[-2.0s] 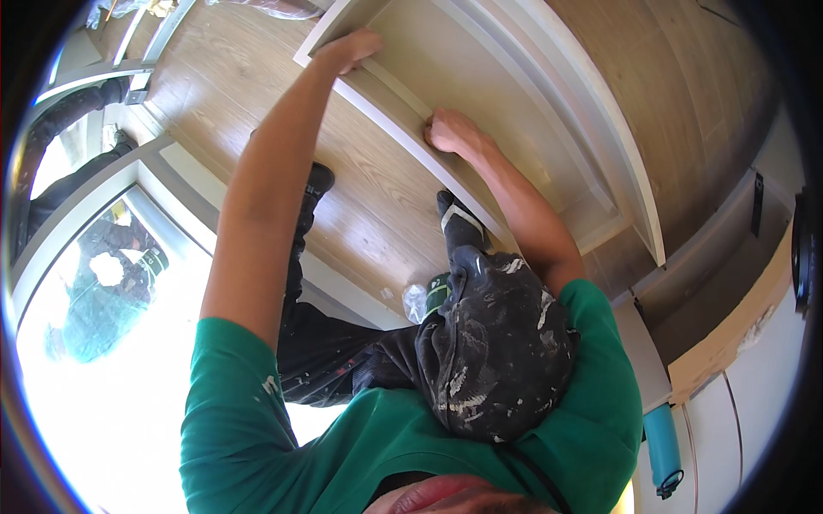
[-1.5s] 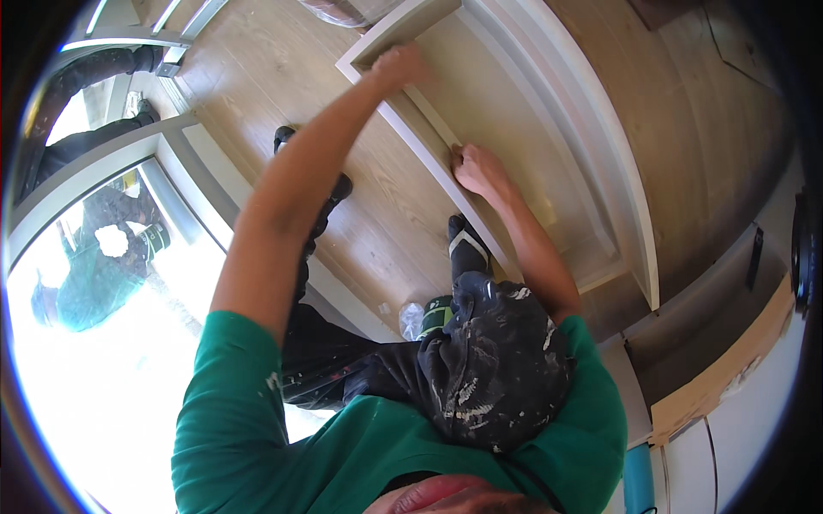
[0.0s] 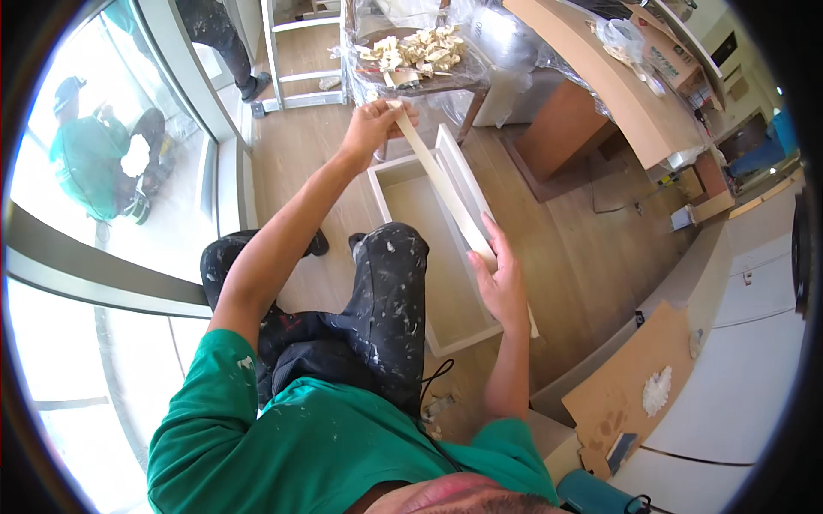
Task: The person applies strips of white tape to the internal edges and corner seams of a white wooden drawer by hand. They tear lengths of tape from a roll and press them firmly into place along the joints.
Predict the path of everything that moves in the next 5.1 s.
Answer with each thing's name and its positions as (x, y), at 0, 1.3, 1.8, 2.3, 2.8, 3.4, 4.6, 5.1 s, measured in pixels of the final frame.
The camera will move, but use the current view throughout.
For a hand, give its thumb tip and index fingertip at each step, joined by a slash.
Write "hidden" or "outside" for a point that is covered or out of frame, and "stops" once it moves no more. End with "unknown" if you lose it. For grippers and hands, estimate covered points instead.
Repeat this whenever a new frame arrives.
roll of white masking tape: (486, 260) (405, 228) (424, 256) (472, 256) (419, 174) (480, 213) hidden hidden
left hand: (403, 107)/(406, 104) (462, 125)/(483, 56) (455, 210)/(440, 174) (474, 254)/(453, 223) (422, 166)/(428, 173) (489, 210)/(491, 218) unknown
right hand: (474, 252)/(487, 217) (477, 129)/(480, 114) (529, 146)/(530, 137) (521, 113)/(521, 99) (534, 73)/(532, 59) (437, 95)/(437, 95) (394, 194)/(394, 193) (389, 192)/(391, 189)

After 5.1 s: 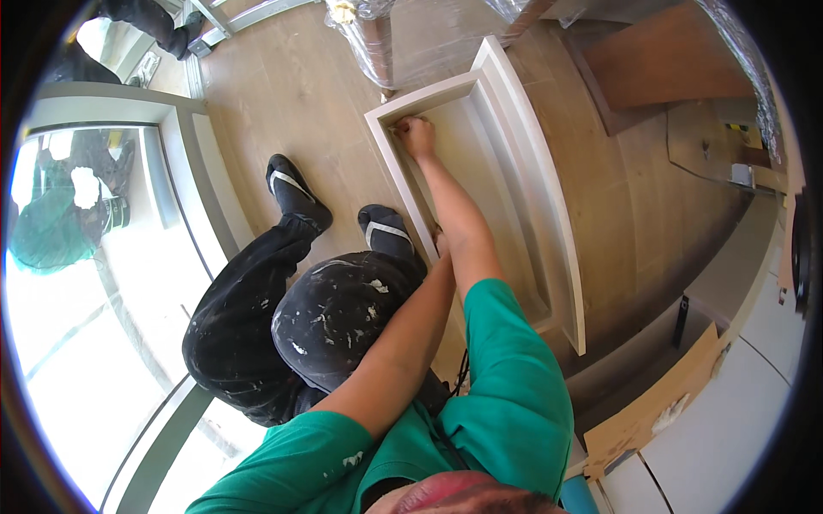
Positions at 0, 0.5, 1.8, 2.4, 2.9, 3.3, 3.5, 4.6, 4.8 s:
right hand: (397, 130)/(399, 125) (397, 131)/(398, 127) (402, 127)/(400, 128) (404, 123)/(407, 129) (405, 122)/(411, 127) (405, 121)/(412, 125) (406, 121)/(414, 126) (408, 161)/(417, 160) (409, 161)/(417, 161)

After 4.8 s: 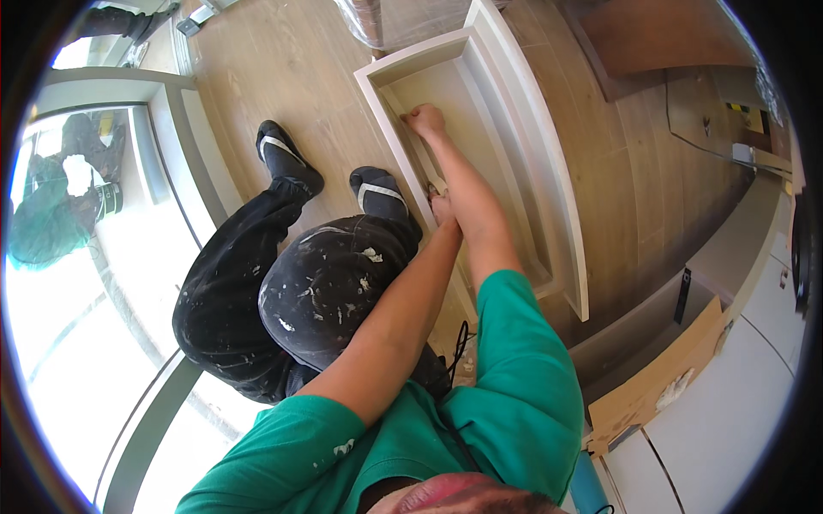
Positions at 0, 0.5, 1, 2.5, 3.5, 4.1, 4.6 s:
right hand: (399, 119)/(408, 119) (398, 121)/(409, 121) (403, 120)/(410, 119) (407, 117)/(396, 102) (402, 124)/(393, 93) (413, 137)/(423, 134) (412, 151)/(420, 149)

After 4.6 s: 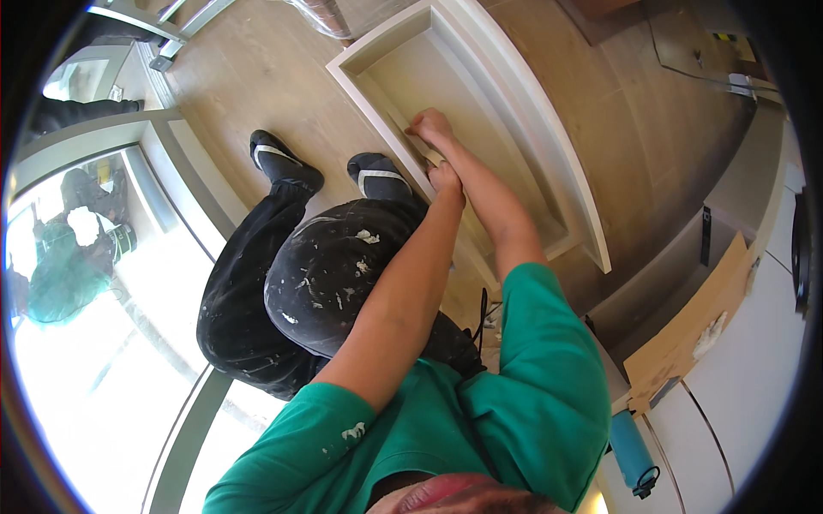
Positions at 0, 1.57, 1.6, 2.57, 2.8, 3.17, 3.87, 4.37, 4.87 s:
roll of white masking tape: (435, 162) (435, 163) (435, 163) (443, 167) (442, 164) (438, 162) (465, 214) (470, 219) (467, 221)
left hand: (447, 162)/(442, 160) (446, 159)/(446, 160) (446, 159)/(446, 160) (453, 164)/(436, 167) (451, 164)/(439, 166) (443, 154)/(453, 155) (474, 221)/(478, 221) (479, 226)/(482, 224) (477, 229)/(478, 231)

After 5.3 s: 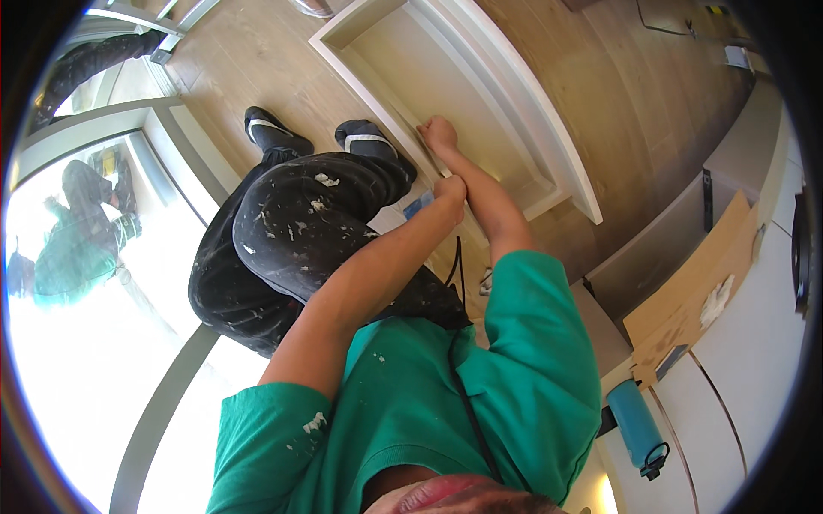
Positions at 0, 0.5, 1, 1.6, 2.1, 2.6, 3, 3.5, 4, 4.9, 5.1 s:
left hand: (455, 182)/(459, 185) (455, 179)/(456, 183) (455, 177)/(457, 182) (456, 172)/(458, 177) (465, 168)/(465, 169) (461, 168)/(462, 170) (460, 167)/(463, 168) stops
right hand: (417, 127)/(426, 131) (418, 128)/(429, 132) (418, 129)/(430, 129) (419, 128)/(431, 121) (410, 120)/(381, 90) (425, 133)/(430, 112) (427, 142)/(441, 137) stops

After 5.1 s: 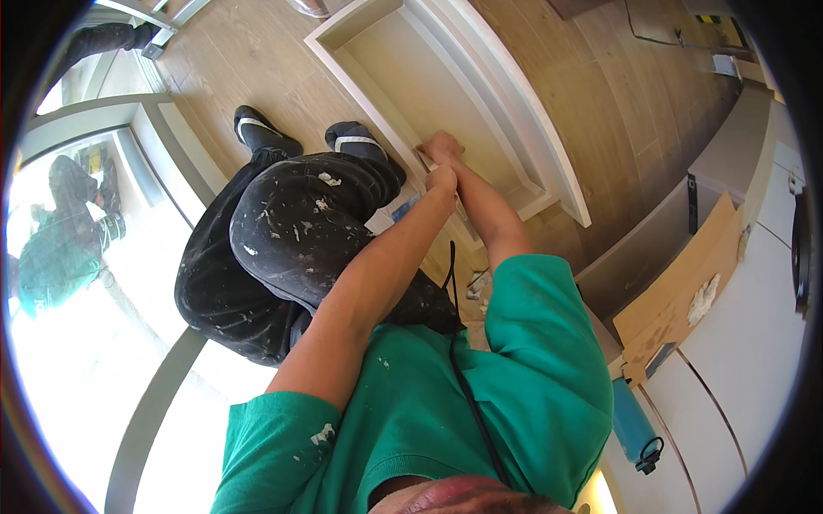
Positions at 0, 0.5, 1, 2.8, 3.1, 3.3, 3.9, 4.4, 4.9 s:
roll of white masking tape: (433, 168) (439, 169) (477, 250) (484, 270) stops
left hand: (445, 169)/(451, 170) (451, 170)/(448, 179) (476, 242)/(485, 250) (487, 252)/(497, 260) stops
right hand: (418, 149)/(434, 144) (418, 148)/(436, 142) (416, 148)/(436, 141) (438, 180)/(455, 179) stops

